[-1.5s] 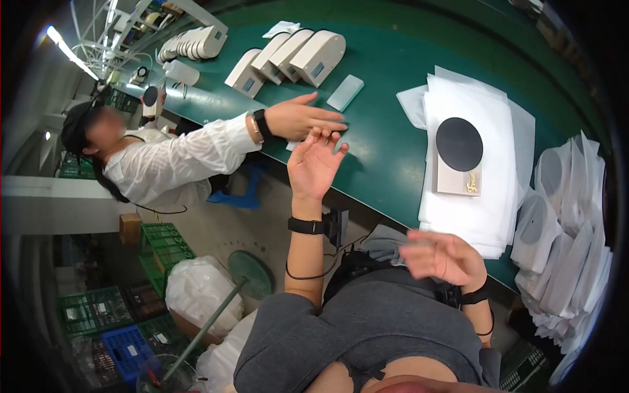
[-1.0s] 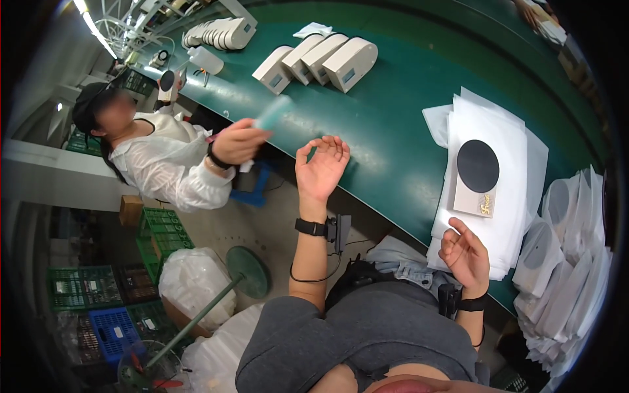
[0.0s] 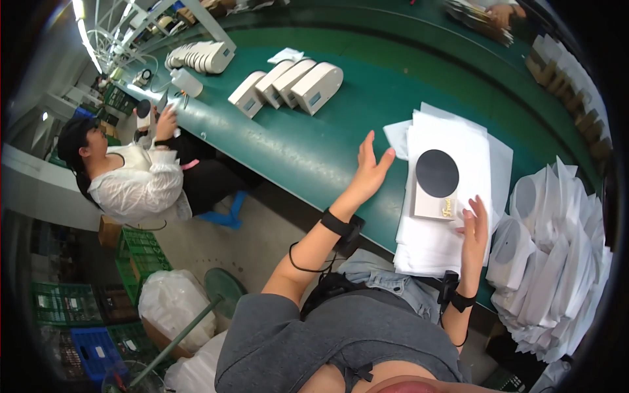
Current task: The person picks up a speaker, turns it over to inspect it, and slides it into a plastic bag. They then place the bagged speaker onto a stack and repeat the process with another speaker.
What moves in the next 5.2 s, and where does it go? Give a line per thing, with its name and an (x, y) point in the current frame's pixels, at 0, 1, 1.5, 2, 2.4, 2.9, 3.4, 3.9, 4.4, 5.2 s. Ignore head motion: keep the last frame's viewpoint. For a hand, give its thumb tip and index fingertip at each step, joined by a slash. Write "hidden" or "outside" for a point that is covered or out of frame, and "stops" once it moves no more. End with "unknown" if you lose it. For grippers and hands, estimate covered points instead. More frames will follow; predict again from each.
beige speaker with black disc: (436, 184) (483, 187) (536, 228) (494, 243) (479, 243) (476, 246) (472, 237) (451, 247) (433, 248) (439, 250)
left hand: (389, 153)/(374, 136) (446, 188)/(453, 160) (422, 252)/(430, 223) (425, 254)/(432, 222) (423, 257)/(435, 246) (427, 256)/(433, 243) (433, 254)/(432, 241) (422, 219)/(427, 211) (418, 213)/(420, 201) (414, 231)/(421, 218)
right hand: (474, 211)/(477, 197) (475, 237)/(485, 202) (533, 282)/(537, 244) (487, 289)/(500, 261) (484, 270)/(508, 259) (475, 270)/(500, 258) (465, 274)/(474, 254) (459, 280)/(458, 256) (432, 279)/(441, 256) (427, 281)/(441, 262)

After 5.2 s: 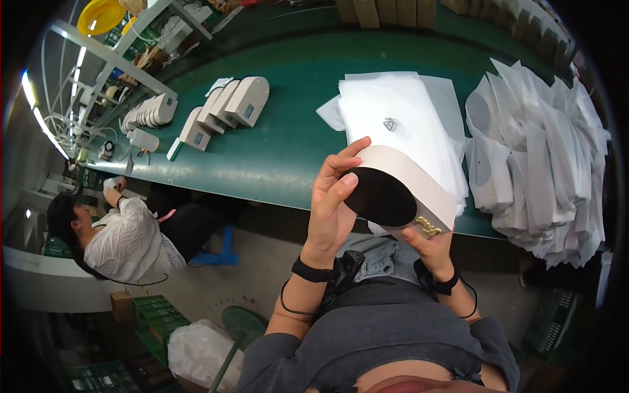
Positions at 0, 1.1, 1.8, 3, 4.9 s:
beige speaker with black disc: (398, 192) (413, 158) (454, 136) (507, 185) (435, 189)
translucent white plastic bag: (395, 133) (395, 133) (395, 133) (417, 140) (450, 143)
left hand: (354, 178)/(357, 163) (349, 183)/(349, 183) (384, 211)/(384, 187) (397, 199)/(397, 192) (392, 168)/(396, 163)
right hand: (404, 230)/(412, 207) (449, 189)/(426, 176) (462, 169)/(451, 156) (526, 229)/(507, 191) (452, 208)/(432, 198)

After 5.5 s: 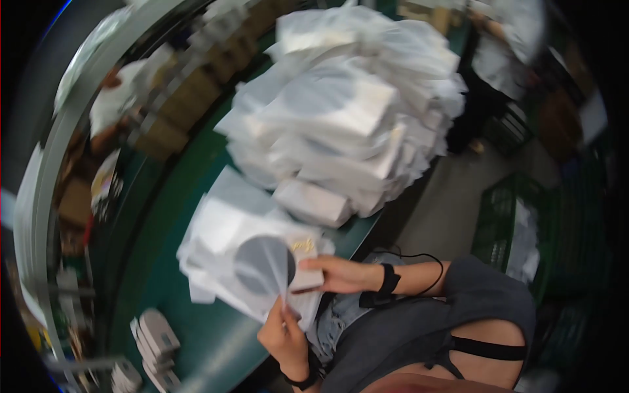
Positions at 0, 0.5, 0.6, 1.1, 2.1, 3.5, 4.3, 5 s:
beige speaker with black disc: (277, 265) (272, 266) (267, 279) (225, 328) (255, 336) (406, 33) hidden hidden
beige speaker with black disc: (158, 332) (158, 332) (158, 332) (158, 332) (158, 332) (158, 332) (158, 338) (213, 313)
translucent white plastic bag: (258, 265) (269, 269) (259, 278) (218, 328) (252, 336) (404, 33) hidden hidden
left hand: (292, 305)/(289, 297) (310, 298)/(307, 295) (294, 297)/(293, 294) (160, 344)/(159, 335) (249, 339)/(245, 324) (267, 331)/(261, 313) (162, 345)/(150, 347) (212, 339)/(199, 323)
right hand: (303, 263)/(289, 261) (291, 265)/(285, 267) (286, 275)/(285, 273) (249, 321)/(246, 319) (257, 308)/(241, 309) (425, 6)/(414, 10) (448, 121)/(432, 105) (270, 333)/(246, 290)

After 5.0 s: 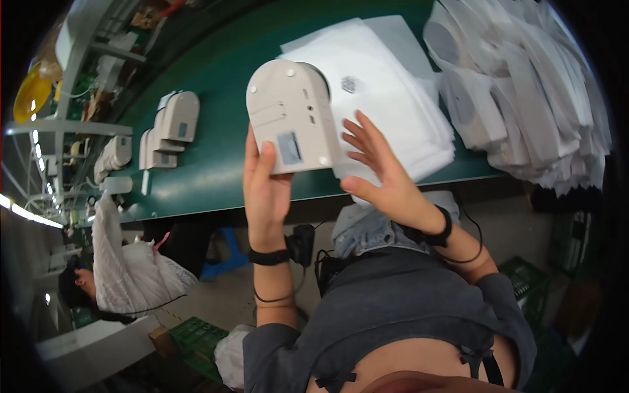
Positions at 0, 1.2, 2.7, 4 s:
beige speaker with black disc: (292, 116) (382, 174) (497, 132) (438, 123)
translucent white plastic bag: (371, 103) (371, 103) (371, 103) (358, 103)
left hand: (270, 141)/(263, 117) (245, 175)/(291, 123) (381, 166)/(374, 157) (325, 139)/(343, 129)
right hand: (351, 180)/(363, 118) (391, 204)/(398, 152) (497, 178)/(492, 136) (441, 150)/(429, 124)

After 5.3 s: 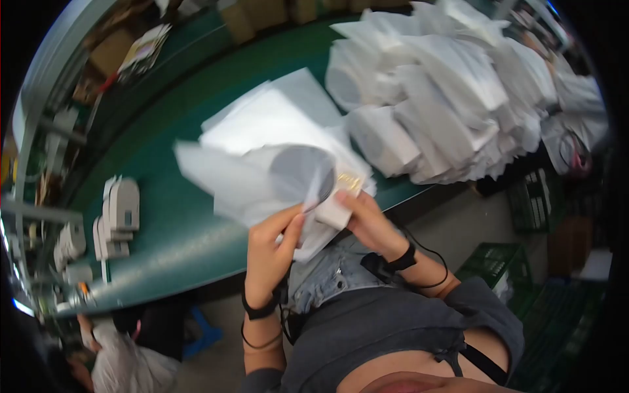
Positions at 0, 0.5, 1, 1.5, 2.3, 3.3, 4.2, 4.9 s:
beige speaker with black disc: (314, 183) (287, 202) (215, 239) (254, 272) (303, 271) (464, 50) stops
beige speaker with black disc: (124, 204) (124, 204) (124, 204) (124, 204) (124, 204) (124, 204) (123, 208) (177, 195)
translucent white plastic bag: (263, 185) (274, 202) (207, 235) (243, 258) (302, 268) (463, 49) stops
left hand: (297, 214)/(305, 206) (320, 224)/(323, 219) (131, 232)/(136, 220) (234, 224)/(230, 190) (292, 302)/(288, 264) (299, 236)/(297, 205) (132, 204)/(110, 198) (165, 214)/(173, 197)
right hand: (340, 196)/(329, 183) (297, 206)/(290, 183) (254, 271)/(253, 267) (274, 286)/(262, 288) (308, 234)/(312, 234) (509, 68)/(495, 62) (410, 195)/(400, 187) (305, 226)/(293, 185)

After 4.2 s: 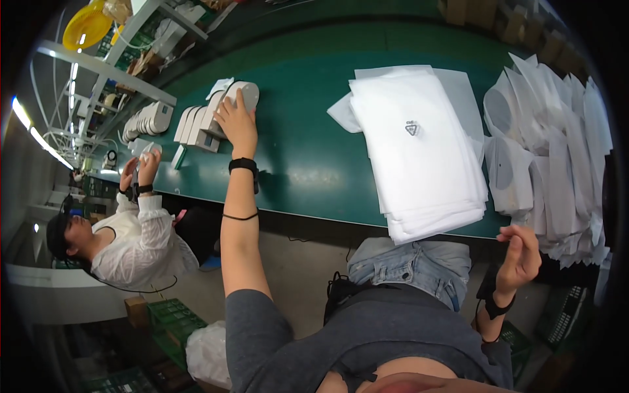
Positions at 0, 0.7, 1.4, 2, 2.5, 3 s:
beige speaker with black disc: (239, 104) (331, 118) (433, 197) (398, 170) (433, 191) (449, 194)
left hand: (247, 105)/(227, 90) (303, 128)/(312, 118) (367, 170)/(375, 147) (357, 170)/(372, 143) (339, 164)/(374, 135) (426, 207)/(398, 145)
right hand: (516, 237)/(513, 226) (434, 212)/(436, 171) (419, 235)/(432, 188) (451, 222)/(454, 179) (432, 222)/(440, 188) (432, 229)/(452, 192)

